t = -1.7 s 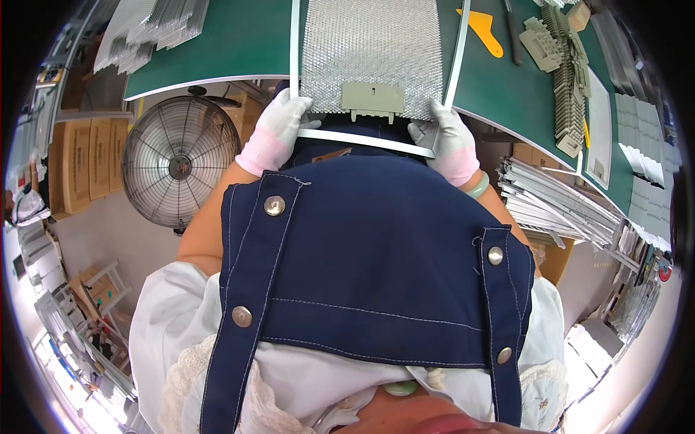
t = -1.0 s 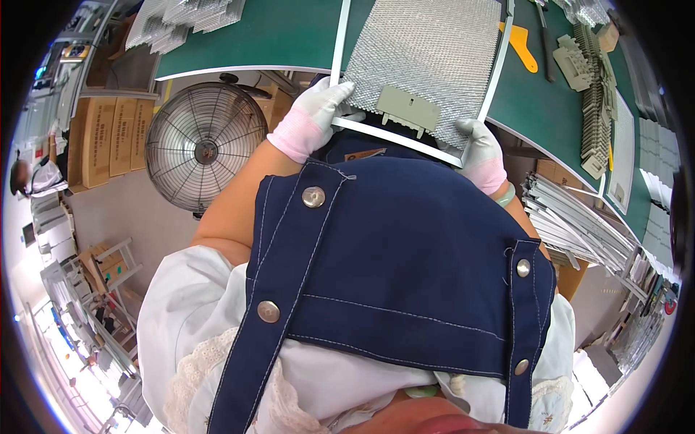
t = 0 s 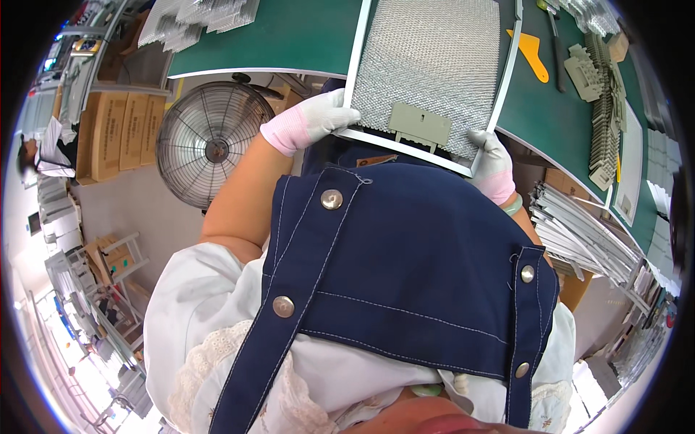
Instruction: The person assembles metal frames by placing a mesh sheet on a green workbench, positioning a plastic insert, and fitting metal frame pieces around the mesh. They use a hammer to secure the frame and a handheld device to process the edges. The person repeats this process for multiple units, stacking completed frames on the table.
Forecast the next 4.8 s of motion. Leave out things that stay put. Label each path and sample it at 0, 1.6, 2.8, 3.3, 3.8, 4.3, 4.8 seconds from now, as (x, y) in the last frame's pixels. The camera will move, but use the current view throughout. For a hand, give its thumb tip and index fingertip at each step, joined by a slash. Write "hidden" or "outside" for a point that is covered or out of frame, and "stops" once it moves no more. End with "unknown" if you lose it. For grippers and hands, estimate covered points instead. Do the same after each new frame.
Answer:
left hand: (363, 114)/(368, 109) (374, 88)/(379, 85) (371, 91)/(377, 92) (368, 95)/(376, 89) (370, 82)/(373, 81) (371, 85)/(376, 89) (374, 116)/(377, 84)
right hand: (473, 133)/(469, 128) (470, 120)/(462, 113) (469, 129)/(463, 122) (461, 133)/(455, 126) (453, 131)/(444, 135) (476, 124)/(471, 126) (487, 112)/(476, 108)

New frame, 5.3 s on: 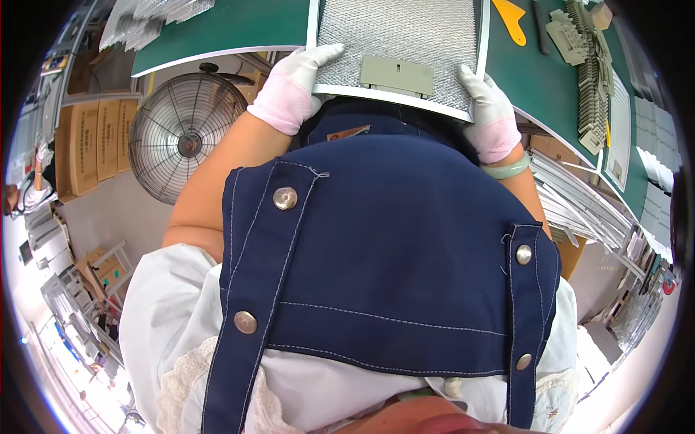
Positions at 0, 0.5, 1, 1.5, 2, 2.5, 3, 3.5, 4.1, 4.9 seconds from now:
metal mesh panel with frame and plastic insert: (400, 22) (395, 23) (398, 23) (412, 20) (410, 20) (410, 28) (407, 40) (415, 28) (411, 29) (416, 39)
left hand: (341, 49)/(345, 46) (337, 62)/(350, 63) (343, 46)/(349, 48) (349, 68)/(357, 70) (346, 46)/(352, 53) (351, 64)/(355, 68) (346, 68)/(360, 63) (347, 46)/(355, 48) (353, 57)/(367, 59) (346, 64)/(345, 52)
right hand: (462, 67)/(453, 63) (462, 70)/(451, 70) (456, 83)/(444, 73) (462, 94)/(456, 94) (447, 84)/(434, 86) (450, 99)/(442, 109) (477, 90)/(460, 86) (478, 95)/(463, 80) (475, 95)/(461, 86) (485, 86)/(472, 74)

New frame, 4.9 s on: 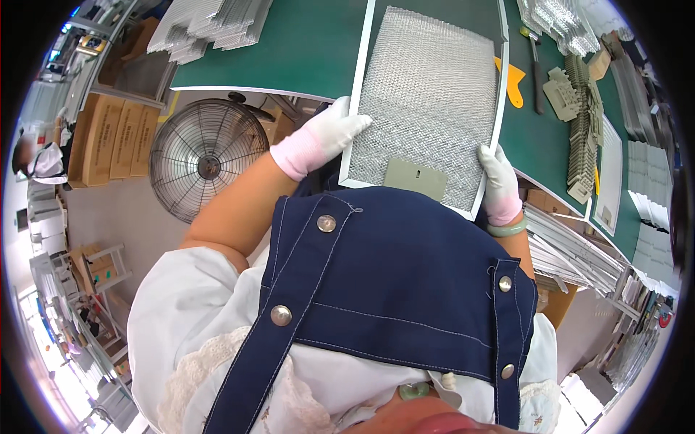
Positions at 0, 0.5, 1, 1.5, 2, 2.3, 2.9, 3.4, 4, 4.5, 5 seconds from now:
metal mesh panel with frame and plastic insert: (428, 102) (434, 94) (437, 79) (449, 76) (446, 58) (450, 54) (448, 49) (454, 41) (445, 35) (466, 105) (445, 137)
left hand: (368, 120)/(367, 108) (353, 128)/(365, 110) (358, 99)/(367, 89) (380, 72)/(385, 55) (371, 10)/(379, 2) (383, 7)/outside outside outside outside (371, 110)/(376, 88) (528, 116)/(510, 89)
right hand: (483, 146)/(473, 135) (492, 147)/(486, 129) (493, 153)/(489, 130) (495, 159)/(494, 132) (491, 158)/(489, 125) (491, 157)/(490, 127) (500, 152)/(499, 121) (500, 165)/(502, 126) (493, 164)/(496, 122) (568, 141)/(548, 107) (546, 134)/(541, 113)

